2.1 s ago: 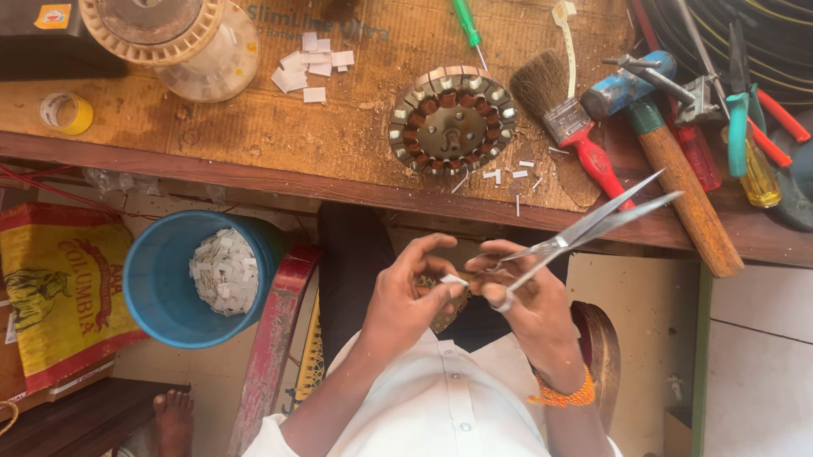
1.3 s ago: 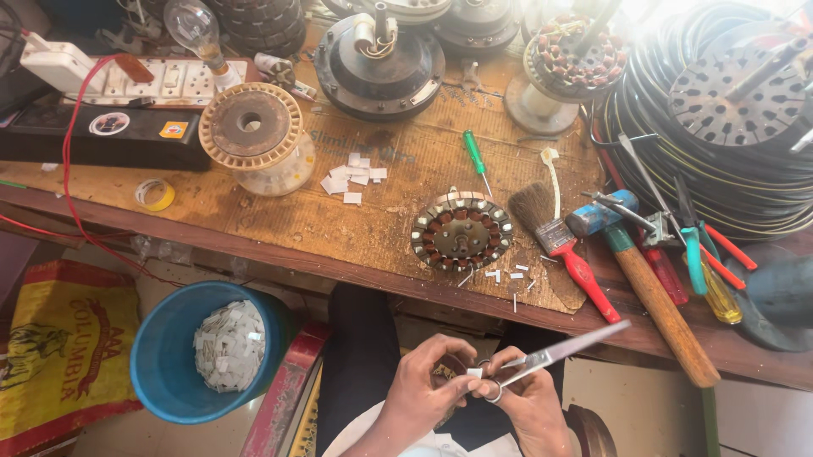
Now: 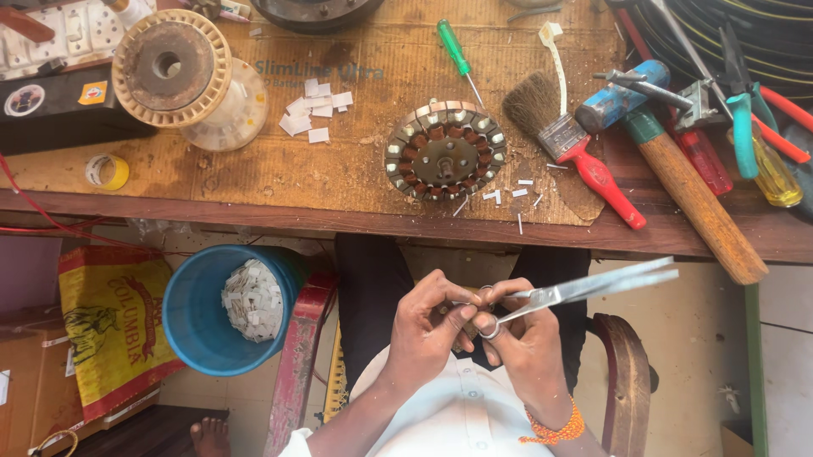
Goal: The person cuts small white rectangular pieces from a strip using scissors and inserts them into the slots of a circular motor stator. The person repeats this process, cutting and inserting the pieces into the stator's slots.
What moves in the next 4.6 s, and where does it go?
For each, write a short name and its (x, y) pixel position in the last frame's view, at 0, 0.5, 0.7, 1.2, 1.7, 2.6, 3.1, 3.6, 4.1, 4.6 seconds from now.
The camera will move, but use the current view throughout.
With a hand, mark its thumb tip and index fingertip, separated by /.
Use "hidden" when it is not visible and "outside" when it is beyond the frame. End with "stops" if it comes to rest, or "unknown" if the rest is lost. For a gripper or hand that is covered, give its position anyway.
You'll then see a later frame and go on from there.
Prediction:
steel scissors: (554, 294) (565, 290) (558, 292) (489, 323) (465, 323) (472, 319) (467, 302) (500, 309) (598, 303) (594, 282)
small white insulation paper piece: hidden hidden hidden (455, 290) (450, 278) (460, 280) (454, 271) (445, 261) (471, 278) (501, 308)
left hand: (471, 307)/(476, 306) (466, 302)/(475, 298) (462, 292)/(472, 284) (452, 283)/(456, 272) (443, 270)/(448, 267) (453, 271)/(458, 268) (447, 264)/(450, 262) (434, 252)/(439, 249) (451, 273)/(454, 276) (499, 313)/(504, 297)
right hand: (478, 318)/(488, 303) (489, 311)/(499, 294) (495, 315)/(499, 299) (491, 402)/(460, 348) (462, 410)/(441, 362) (471, 404)/(450, 355) (466, 394)/(456, 354) (474, 383)/(474, 355) (511, 330)/(521, 288) (516, 310)/(528, 298)

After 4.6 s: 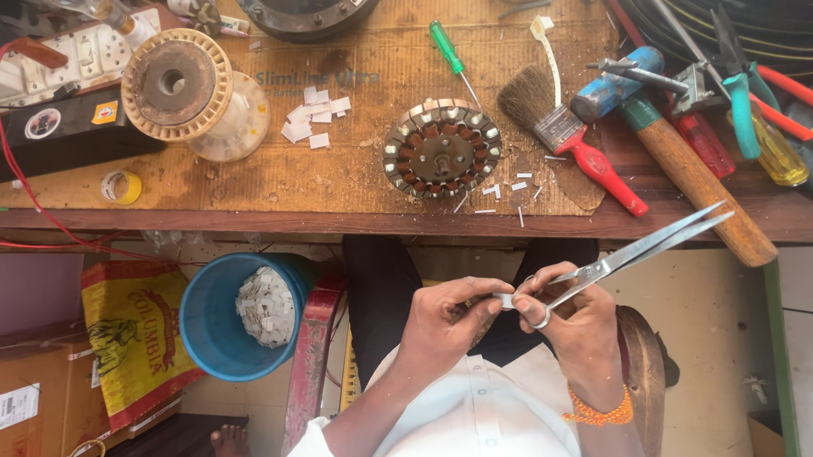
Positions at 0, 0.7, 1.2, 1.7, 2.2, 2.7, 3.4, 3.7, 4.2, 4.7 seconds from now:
steel scissors: (597, 270) (485, 308) (486, 303) (580, 249) (580, 151) (552, 170) stops
small white insulation paper piece: (504, 301) (467, 264) (464, 262) (450, 264) (435, 283) (468, 282) (471, 285) (477, 278) (499, 283) (480, 309)
left hand: (502, 305)/(506, 289) (463, 256)/(465, 256) (459, 253)/(463, 254) (440, 257)/(442, 261) (428, 282)/(427, 280) (459, 285)/(451, 286) (463, 288)/(464, 286) (472, 283)/(470, 277) (493, 293)/(495, 280) (484, 313)/(473, 305)
right hand: (519, 302)/(531, 290) (487, 392)/(471, 343) (488, 381)/(475, 346) (561, 308)/(557, 268) (614, 208)/(607, 187) (475, 292)/(472, 270) (480, 294)/(481, 282) (479, 280)/(479, 274) (503, 276)/(509, 259) (477, 315)/(495, 310)

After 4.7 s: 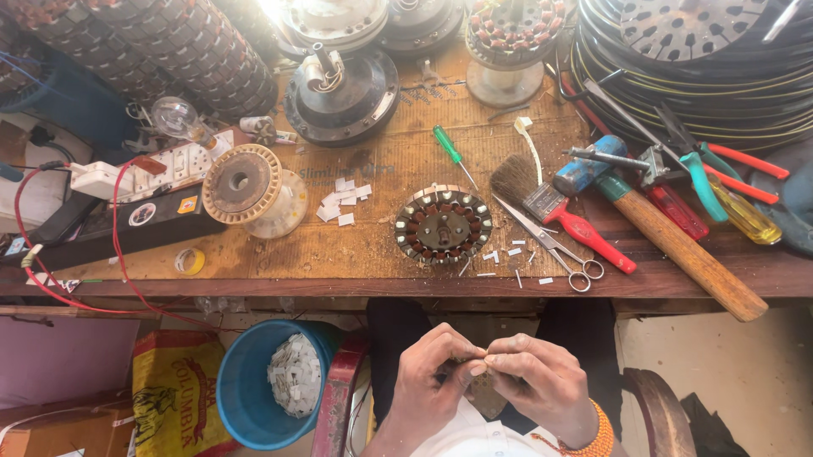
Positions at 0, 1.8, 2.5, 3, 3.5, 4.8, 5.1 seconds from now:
copper-wound motor stator with shaft: (442, 226) (442, 226) (442, 226) (459, 252) (456, 244) stops
small white insulation paper piece: (484, 358) hidden (570, 365) (535, 326) (474, 256) (483, 238) (475, 242)
left hand: (487, 362)/(478, 354) (491, 353)/(477, 326) (454, 235)/(424, 184) (468, 263)/(464, 215) (462, 254)/(468, 222) stops

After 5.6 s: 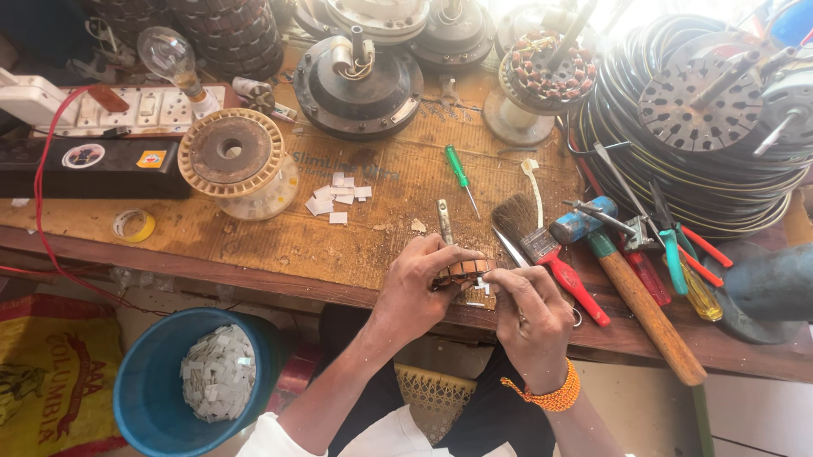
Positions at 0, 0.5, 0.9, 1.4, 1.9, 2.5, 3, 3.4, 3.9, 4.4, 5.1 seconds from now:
left hand: (463, 283)/(478, 256) (461, 288)/(478, 260) (457, 287)/(474, 261) (457, 294)/(473, 267) (460, 291)/(473, 265) (459, 294)/(473, 266) (458, 292)/(472, 265) (456, 289)/(471, 264) (468, 291)/(462, 263) (460, 301)/(459, 271) (448, 297)/(456, 270)
right hand: (497, 281)/(491, 271) (495, 285)/(489, 274) (491, 287)/(490, 276) (497, 289)/(503, 284) (491, 289)/(492, 285) (495, 290)/(498, 285) (495, 288)/(491, 280) (491, 288)/(489, 279) (490, 287)/(489, 275) (489, 302)/(489, 285) (484, 306)/(478, 289)

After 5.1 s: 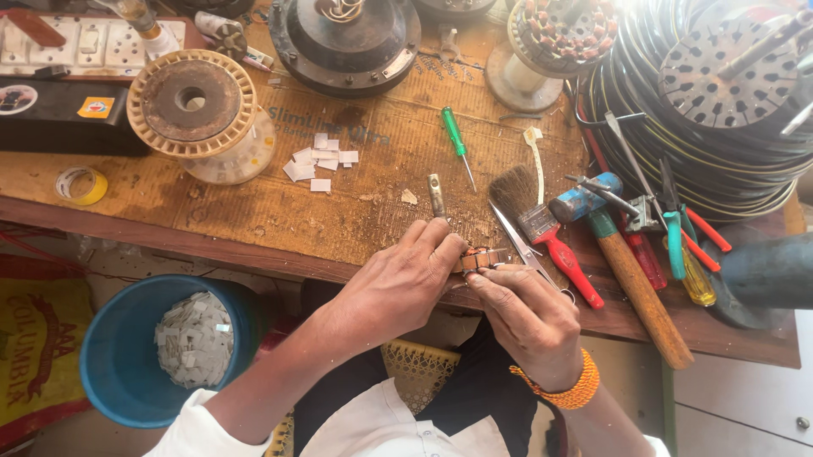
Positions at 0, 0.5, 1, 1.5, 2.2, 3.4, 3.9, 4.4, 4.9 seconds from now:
copper-wound motor stator with shaft: (470, 260) (466, 261) (454, 272) (444, 291) (448, 299) (454, 272) (463, 243) stops
small white insulation paper piece: hidden hidden (462, 287) (457, 305) hidden hidden hidden hidden hidden
left hand: (443, 278)/(454, 249) (441, 278)/(447, 250) (463, 308)/(460, 246) (463, 307)/(441, 272) (466, 310)/(443, 279) (455, 287)/(447, 247) (453, 261)/(473, 227) (453, 257)/(474, 222) (450, 257)/(474, 231)
right hand: (482, 290)/(478, 273) (472, 282)/(468, 274) (460, 293)/(482, 251) (459, 306)/(476, 269) (463, 302)/(476, 280) (470, 280)/(485, 252) (475, 272)/(483, 250) (489, 249)/(485, 253) (491, 263)/(485, 252)

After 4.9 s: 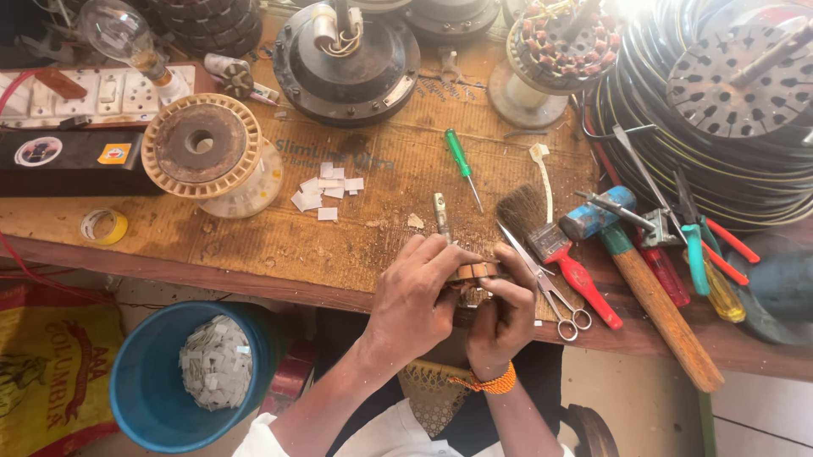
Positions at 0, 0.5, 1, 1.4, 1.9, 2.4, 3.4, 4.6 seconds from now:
steel scissors: (544, 281) (544, 281) (544, 281) (544, 281) (544, 281) (544, 281) (548, 283) (484, 397)
copper-wound motor stator with shaft: (470, 272) (462, 274) (459, 271) (457, 279) (451, 284) (444, 268) (463, 260) (463, 260)
small white insulation paper piece: (327, 213) (327, 213) (327, 213) (327, 213) (327, 213) (327, 213) (340, 237) (446, 339)
left hand: (451, 287)/(472, 262) (447, 286)/(463, 263) (448, 285)/(462, 261) (452, 291)/(464, 261) (447, 295)/(447, 268) (438, 244)/(426, 233) (345, 245)/(336, 232) (442, 335)/(444, 326)
right hand: (495, 290)/(487, 281) (487, 298)/(478, 289) (486, 289)/(475, 281) (477, 284)/(472, 286) (473, 284)/(467, 290) (595, 341)/(583, 322) (575, 332)/(597, 322) outside/(455, 420)

